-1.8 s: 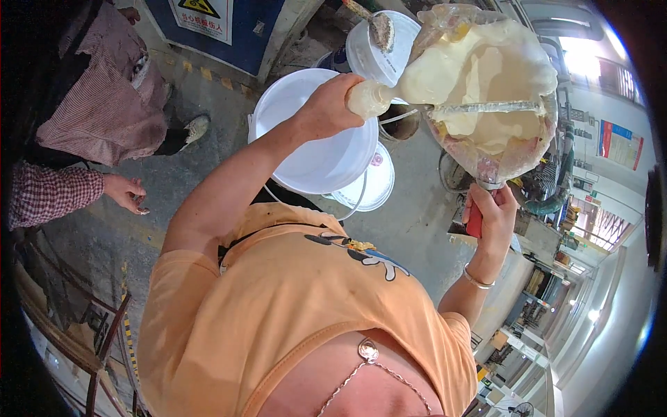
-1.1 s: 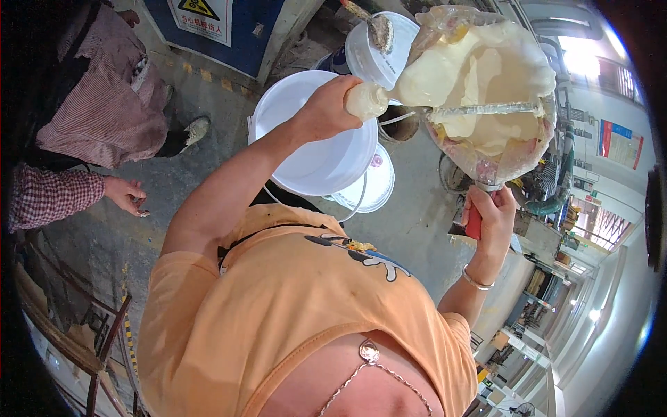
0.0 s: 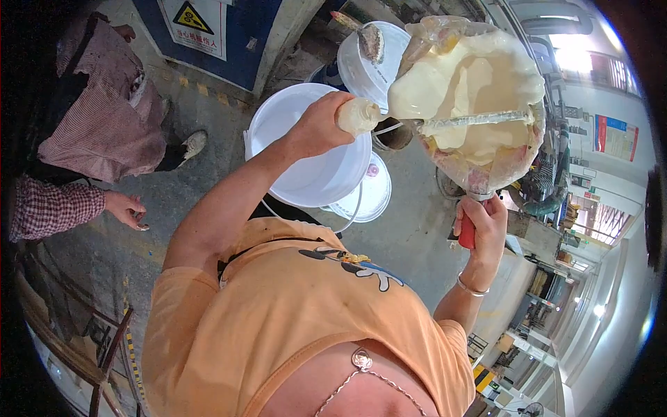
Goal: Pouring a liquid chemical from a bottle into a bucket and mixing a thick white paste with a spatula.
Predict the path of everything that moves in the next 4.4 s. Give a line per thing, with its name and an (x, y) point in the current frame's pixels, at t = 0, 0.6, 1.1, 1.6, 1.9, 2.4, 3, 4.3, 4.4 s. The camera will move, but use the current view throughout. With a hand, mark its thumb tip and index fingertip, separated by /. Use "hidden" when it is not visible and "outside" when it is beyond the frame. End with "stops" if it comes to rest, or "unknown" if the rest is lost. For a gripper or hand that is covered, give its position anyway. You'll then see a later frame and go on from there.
small translucent plastic glue bottle: (356, 116) (354, 129) (355, 133) (353, 125) (353, 121) (352, 124) (353, 123) (360, 120) (360, 120)
left hand: (353, 137)/(356, 103) (350, 151)/(353, 119) (353, 165)/(357, 130) (349, 149)/(355, 119) (350, 144)/(354, 113) (347, 144)/(352, 113) (349, 148)/(355, 110) (354, 143)/(361, 106) (355, 144)/(361, 107)

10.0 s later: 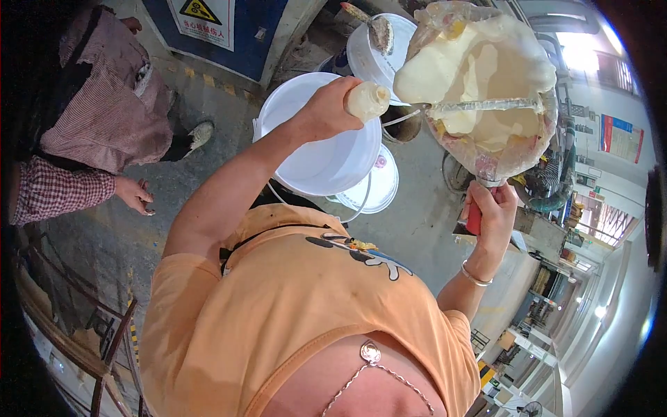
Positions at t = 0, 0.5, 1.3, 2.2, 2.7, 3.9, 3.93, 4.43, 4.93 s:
small translucent plastic glue bottle: (366, 101) (364, 102) (362, 106) (358, 107) (358, 109) (354, 110) (354, 110) (349, 110) (349, 113)
left hand: (361, 124)/(365, 89) (360, 126)/(364, 89) (358, 128)/(361, 97) (357, 129)/(359, 93) (354, 131)/(358, 95) (351, 129)/(354, 99) (350, 130)/(353, 99) (346, 130)/(350, 99) (345, 132)/(349, 103)

